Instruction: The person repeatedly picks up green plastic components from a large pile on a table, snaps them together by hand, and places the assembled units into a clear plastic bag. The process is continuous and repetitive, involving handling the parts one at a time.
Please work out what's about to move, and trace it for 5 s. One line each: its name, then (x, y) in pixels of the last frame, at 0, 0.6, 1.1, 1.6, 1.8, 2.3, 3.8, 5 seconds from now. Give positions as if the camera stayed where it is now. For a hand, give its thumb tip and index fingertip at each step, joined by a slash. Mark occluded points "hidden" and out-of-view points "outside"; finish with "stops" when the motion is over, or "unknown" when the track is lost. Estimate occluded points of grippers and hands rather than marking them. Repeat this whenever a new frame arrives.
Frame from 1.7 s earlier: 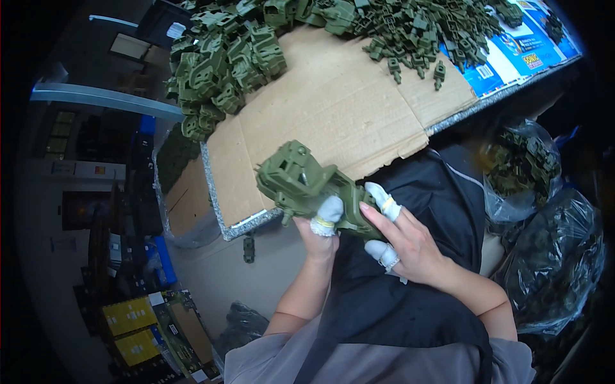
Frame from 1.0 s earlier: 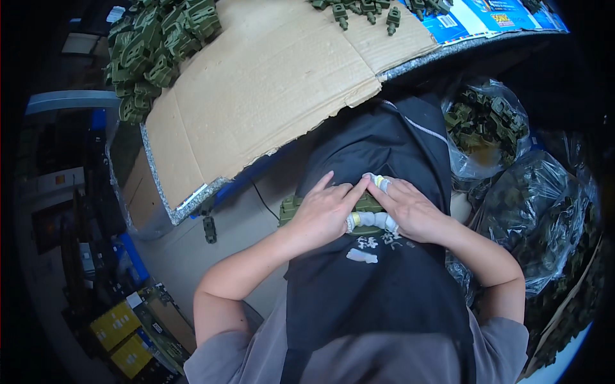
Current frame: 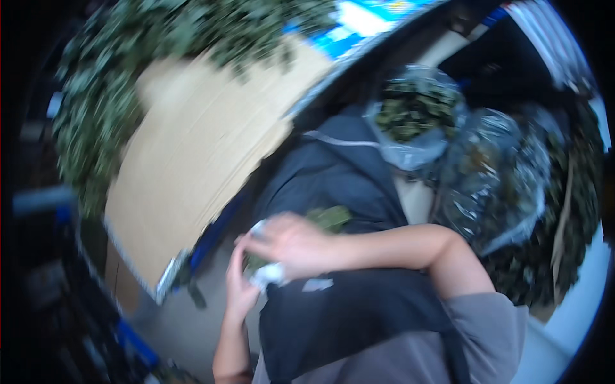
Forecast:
green plastic toy vehicle body: (293, 238) (276, 242) (314, 246) (292, 215) (282, 191) outside hidden hidden
green toy vehicle half shell with pegs: hidden hidden hidden hidden hidden hidden (135, 108) (170, 180)
left hand: (272, 268)/(249, 234) (276, 260)/(244, 220) (297, 250)/(295, 223) (277, 258)/(218, 192) (272, 240)/(198, 168) (161, 159)/(131, 139) (128, 139)/(121, 122) (130, 152)/(105, 131)
right hand: (274, 271)/(246, 239) (290, 240)/(251, 216) (340, 251)/(301, 218) (350, 230)/(331, 172) (348, 205)/(329, 146) outside outside (175, 162)/(177, 157)

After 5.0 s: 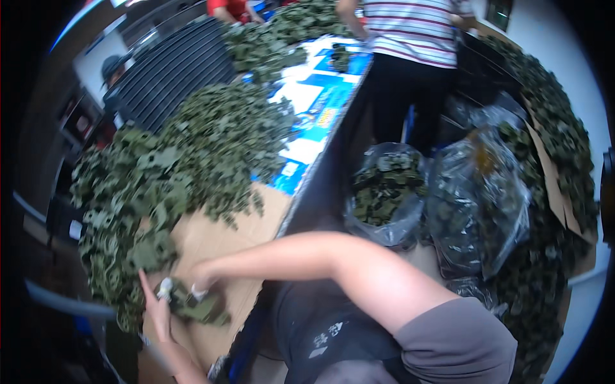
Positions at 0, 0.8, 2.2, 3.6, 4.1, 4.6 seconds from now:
green toy vehicle half shell with pegs: (199, 306) (198, 317) (222, 279) stops
green toy vehicle half shell: hidden (214, 333) (303, 332) (303, 311) (305, 316) (313, 317)
green toy vehicle shell piece: (154, 252) (164, 274) stops
small green plastic gun turret: hidden hidden (327, 234) (281, 164) (276, 182) (338, 324)
left hand: (165, 286)/(140, 269) (233, 331)/(180, 329) (293, 316)/(308, 311) (291, 298)/(294, 287) (289, 309)/(307, 302) (295, 311)/(315, 304)
right hand: (201, 292)/(201, 288) (245, 319)/(196, 288) (339, 245)/(333, 237) (290, 170)/(279, 163) (287, 186)/(283, 176) (357, 317)/(341, 318)

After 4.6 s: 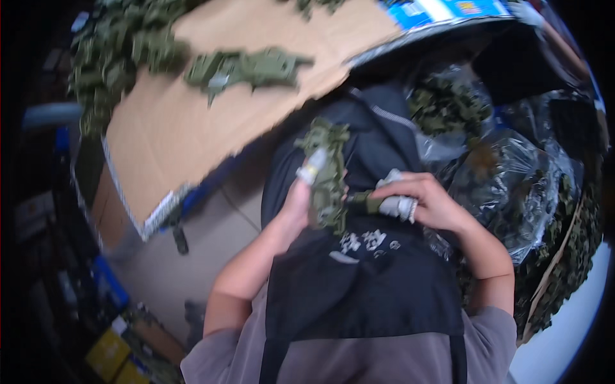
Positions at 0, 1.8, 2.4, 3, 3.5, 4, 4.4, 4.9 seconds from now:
green toy vehicle half shell with pegs: (246, 70) (251, 118) (287, 164) (309, 203) (309, 207) (311, 205) (313, 202) (314, 197)
green toy vehicle half shell: (326, 176) (228, 155) (287, 178) (312, 211) (311, 214) (314, 213) (316, 210) (315, 202)
left hand: (312, 157)/(336, 161) (240, 163)/(211, 141) (264, 183)/(212, 147) (309, 211)/(334, 173) (310, 211)/(334, 174) (303, 211)/(335, 173) (317, 210)/(330, 164) (286, 220)/(270, 176)
right hand: (391, 208)/(375, 197) (299, 156)/(295, 103) (349, 192)/(336, 131) (358, 202)/(336, 177) (358, 206)/(337, 178) (353, 209)/(348, 182) (354, 201)/(340, 177) (287, 217)/(266, 180)

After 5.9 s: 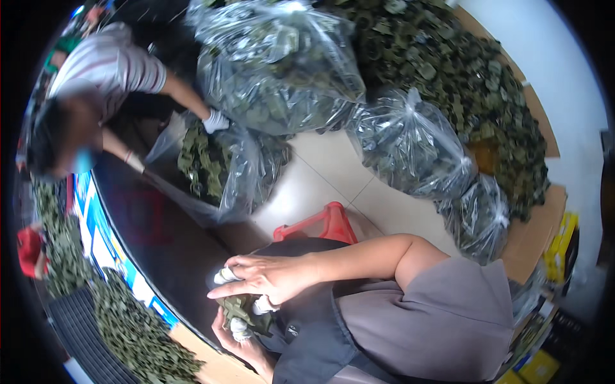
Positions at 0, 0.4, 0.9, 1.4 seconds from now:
green toy vehicle half shell with pegs: (244, 309) (278, 286) (284, 288) (280, 293)
green toy vehicle half shell: (246, 315) (280, 293) (286, 295) (284, 299)
left hand: (235, 321)/(218, 309) (268, 301)/(256, 288) (298, 309)/(264, 287) (298, 322)/(267, 304)
right hand: (267, 302)/(212, 294) (301, 262)/(267, 228) (465, 174)/(477, 167) (429, 96)/(430, 85)

